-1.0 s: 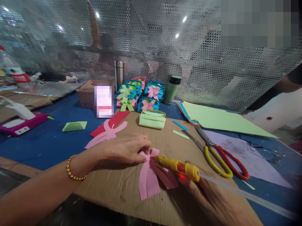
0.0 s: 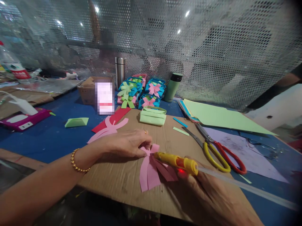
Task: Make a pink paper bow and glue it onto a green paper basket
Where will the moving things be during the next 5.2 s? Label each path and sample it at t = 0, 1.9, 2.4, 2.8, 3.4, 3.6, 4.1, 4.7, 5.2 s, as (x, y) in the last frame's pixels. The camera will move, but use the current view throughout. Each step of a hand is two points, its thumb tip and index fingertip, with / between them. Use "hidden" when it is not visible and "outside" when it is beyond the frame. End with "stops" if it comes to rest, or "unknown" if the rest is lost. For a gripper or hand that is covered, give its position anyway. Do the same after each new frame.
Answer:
left hand: (145, 152)/(146, 152) (140, 179)/(139, 178) (139, 168)/(147, 170) (141, 173)/(143, 173) (138, 171)/(141, 172) (139, 175)/(142, 171) (137, 188)/(141, 181) (133, 173)/(142, 172) (142, 158)/(146, 165)

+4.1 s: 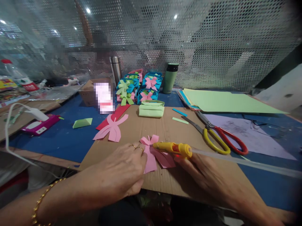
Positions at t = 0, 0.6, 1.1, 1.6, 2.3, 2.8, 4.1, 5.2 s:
left hand: (139, 173)/(143, 167) (135, 161)/(144, 161) (141, 147)/(145, 153) (151, 139)/(151, 145) (147, 142)/(149, 141) (146, 144)/(150, 143) (147, 146)/(151, 147) (145, 141)/(151, 144)

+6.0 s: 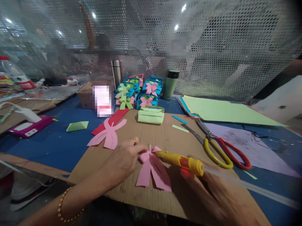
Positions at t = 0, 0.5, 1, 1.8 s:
right hand: (185, 171)/(178, 168) (182, 173)/(178, 175) (184, 173)/(183, 174) (181, 169)/(178, 173)

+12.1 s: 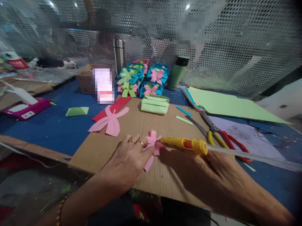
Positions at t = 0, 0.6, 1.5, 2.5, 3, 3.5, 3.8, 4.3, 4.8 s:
yellow hot glue gun: (185, 144) (239, 149) (248, 153) stops
pink paper bow: (152, 146) (153, 147) (148, 144) (174, 154) (179, 149) (176, 150) (174, 150) stops
left hand: (142, 154)/(153, 149) (138, 151)/(153, 149) (145, 138)/(143, 141) (175, 146)/(177, 152) (177, 140)/(176, 146) (174, 143)/(174, 146) (177, 140)/(176, 147) (176, 140)/(176, 146) (171, 141)/(173, 145)
right hand: (188, 157)/(194, 169) (235, 162)/(233, 165) (277, 145)/(267, 133) (192, 144)/(186, 143) (190, 135)/(183, 135) (186, 135)/(181, 136) (188, 139)/(180, 138) (188, 141)/(179, 139) (189, 135)/(180, 133)

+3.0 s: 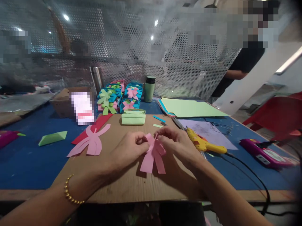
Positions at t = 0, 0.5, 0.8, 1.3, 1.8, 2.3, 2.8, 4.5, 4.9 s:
pink paper bow: (153, 151) (150, 153) (149, 154) (148, 153) (149, 154) (149, 155) (149, 154) (135, 157) (135, 158)
left hand: (150, 144)/(150, 150) (149, 148)/(148, 150) (149, 144)/(149, 151) (149, 145)/(149, 150) (146, 146)/(149, 150) (149, 144)/(147, 151) (146, 145)/(147, 150) (129, 149)/(133, 144) (129, 149)/(133, 145)
right hand: (158, 138)/(155, 139) (156, 139)/(152, 140) (158, 142)/(152, 142) (158, 143)/(151, 143) (159, 138)/(153, 138) (155, 140)/(153, 146) (153, 142)/(151, 146) unknown

